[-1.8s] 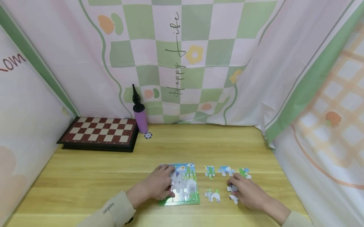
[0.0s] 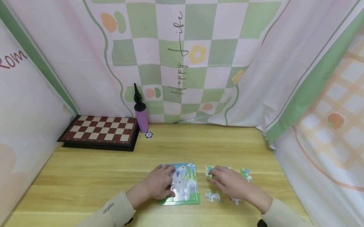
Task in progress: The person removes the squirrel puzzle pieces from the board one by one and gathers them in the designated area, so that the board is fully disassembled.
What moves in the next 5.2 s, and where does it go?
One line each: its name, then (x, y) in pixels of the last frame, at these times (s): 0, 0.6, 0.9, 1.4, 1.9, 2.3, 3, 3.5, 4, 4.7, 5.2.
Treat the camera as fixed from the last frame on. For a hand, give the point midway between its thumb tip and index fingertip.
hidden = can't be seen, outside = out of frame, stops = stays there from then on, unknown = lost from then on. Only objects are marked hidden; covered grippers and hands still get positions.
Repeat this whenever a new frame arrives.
green and white squirrel face puzzle piece: hidden hidden hidden (166, 182) (166, 182) (165, 182) (165, 183) (165, 184) (165, 185) (172, 180) (210, 172)
left hand: (179, 194) (183, 182) (182, 181) (179, 183) stops
right hand: (218, 178) (183, 180) (177, 186) (178, 189) (178, 191) (178, 191) (174, 182) (176, 188) (176, 189) (180, 180) (217, 171)

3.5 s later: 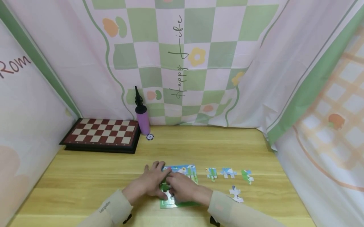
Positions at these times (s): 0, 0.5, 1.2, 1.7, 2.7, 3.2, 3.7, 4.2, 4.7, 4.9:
green and white squirrel face puzzle piece: (166, 186) (166, 186) (173, 181) (211, 174) (252, 197) stops
left hand: (178, 183) (178, 184) (178, 183) (178, 184) (178, 184) (178, 184) (178, 183) (179, 184) (183, 192) (182, 194)
right hand: (177, 190) (178, 191) (182, 181) (218, 172) (258, 198) (256, 195) (255, 194) (256, 194) (229, 187) (214, 186)

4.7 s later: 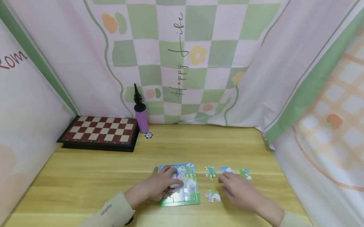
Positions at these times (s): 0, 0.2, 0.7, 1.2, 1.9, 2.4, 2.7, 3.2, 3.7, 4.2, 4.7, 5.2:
gray and green corner puzzle piece: (192, 197) (192, 197) hidden hidden hidden hidden (190, 196) (189, 194) (189, 192) (211, 218) (213, 223) outside
right hand: (228, 186) (213, 185) (194, 188) (192, 192) (192, 191) (192, 191) (191, 192) (192, 195) (193, 192) (214, 220) outside outside

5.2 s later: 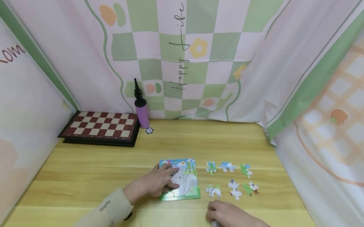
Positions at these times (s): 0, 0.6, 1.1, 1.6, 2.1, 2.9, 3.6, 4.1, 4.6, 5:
gray squirrel body puzzle piece: (179, 192) (179, 192) (179, 192) (179, 192) (179, 192) (179, 192) (176, 190) (178, 188) (211, 192) (234, 210)
left hand: (181, 190) (182, 190) (182, 189) (180, 190) (176, 191) (173, 195) (178, 191) (177, 193) (174, 193) (174, 193)
right hand: outside (212, 221) (190, 186) (183, 188) (184, 189) (183, 192) (183, 192) (186, 187) (220, 190) (241, 208)

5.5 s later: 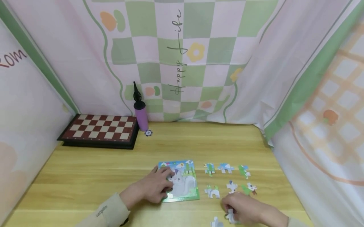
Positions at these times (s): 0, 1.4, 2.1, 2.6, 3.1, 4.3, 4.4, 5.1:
green corner puzzle piece: (169, 197) (169, 197) (169, 197) (165, 194) (166, 194) (184, 190) (191, 192) (252, 203)
left hand: (173, 194) (173, 194) (178, 183) (177, 183) (177, 187) unknown
right hand: (238, 216) (232, 211) (179, 190) (171, 193) (170, 193) (190, 190) (195, 189) (255, 205)

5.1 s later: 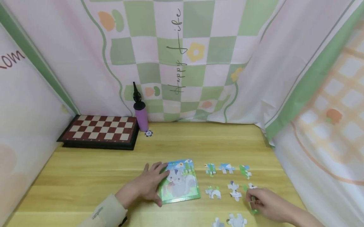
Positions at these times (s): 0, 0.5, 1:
green corner puzzle piece: (253, 204) (256, 216) (255, 216)
right hand: (256, 206) (258, 216) (256, 216)

